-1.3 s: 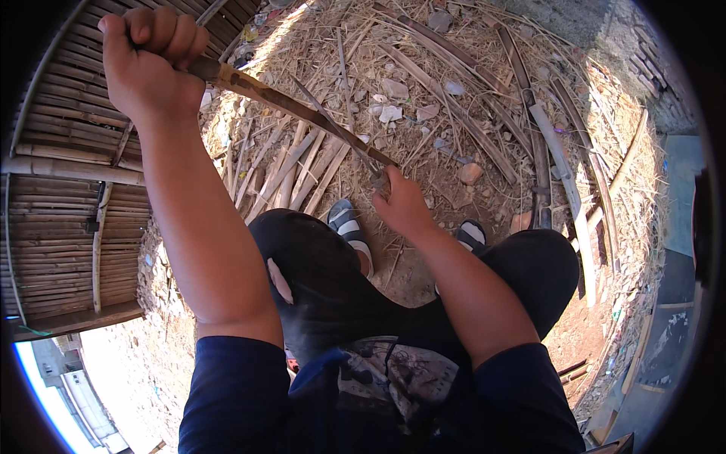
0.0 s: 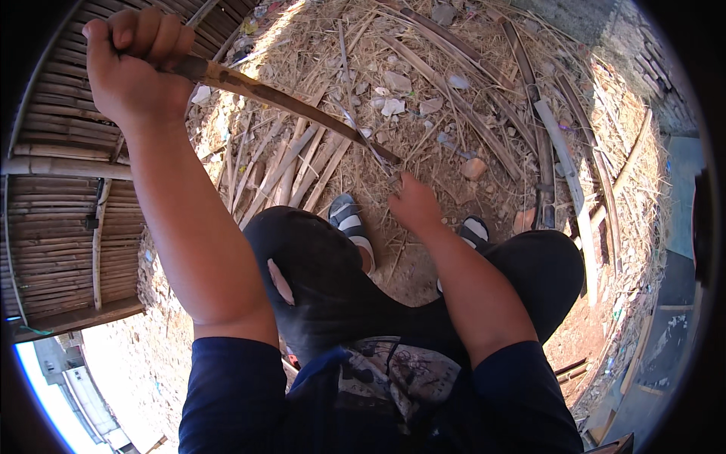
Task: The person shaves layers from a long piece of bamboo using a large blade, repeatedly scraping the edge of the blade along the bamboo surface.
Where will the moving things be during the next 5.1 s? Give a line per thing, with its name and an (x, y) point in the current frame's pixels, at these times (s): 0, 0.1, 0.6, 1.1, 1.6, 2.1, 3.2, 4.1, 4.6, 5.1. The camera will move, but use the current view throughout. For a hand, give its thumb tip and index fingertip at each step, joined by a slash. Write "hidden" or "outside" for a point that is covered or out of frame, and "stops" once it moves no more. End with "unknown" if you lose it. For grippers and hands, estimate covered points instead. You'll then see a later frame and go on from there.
long brown bamboo strip: (286, 102) (280, 104) (283, 104) (288, 100) (279, 102) (277, 101) (265, 104) (280, 103) (291, 103) (283, 104)
large machete blade: (369, 145) (349, 135) (382, 161) (385, 163) (346, 134) (395, 167) (351, 115) (380, 148) (382, 162) (383, 160)
left hand: (100, 24)/(125, 44) (93, 32)/(118, 51) (97, 27)/(121, 47) (99, 23)/(121, 45) (96, 33)/(116, 54) (98, 33)/(114, 55) (95, 51)/(114, 65) unknown
right hand: (393, 198)/(403, 183) (388, 198)/(398, 181) (404, 206)/(412, 197) (404, 208)/(414, 198) (382, 195)/(392, 179) (402, 207)/(411, 202) (368, 176)/(376, 164) (391, 196)/(399, 186) (392, 202)/(401, 192) (392, 207)/(400, 197)

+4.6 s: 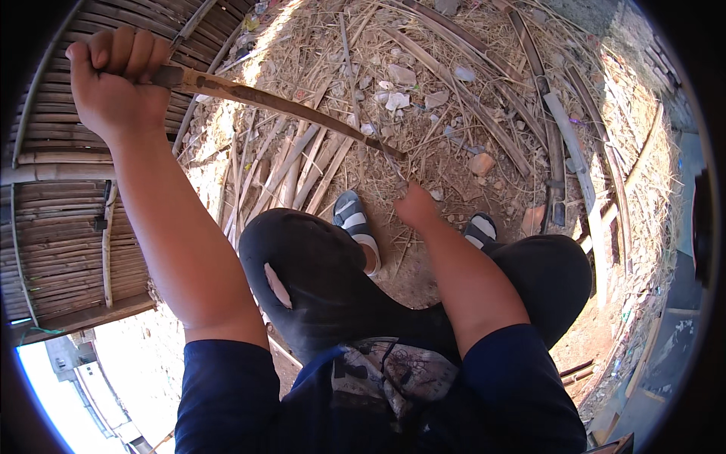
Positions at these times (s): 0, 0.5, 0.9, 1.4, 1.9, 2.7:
long brown bamboo strip: (279, 104) (274, 105) (271, 111) (268, 117) (272, 114) (277, 109)
large machete blade: (387, 157) (388, 155) (326, 119) (349, 140) (393, 164) (303, 123)
left hand: (86, 40)/(103, 62) (82, 63)/(104, 69) unknown
right hand: (397, 198)/(407, 188) (396, 204)/(406, 193) (366, 185)/(377, 170) (377, 197)/(388, 183) (402, 208)/(415, 201) (343, 188)/(354, 170)

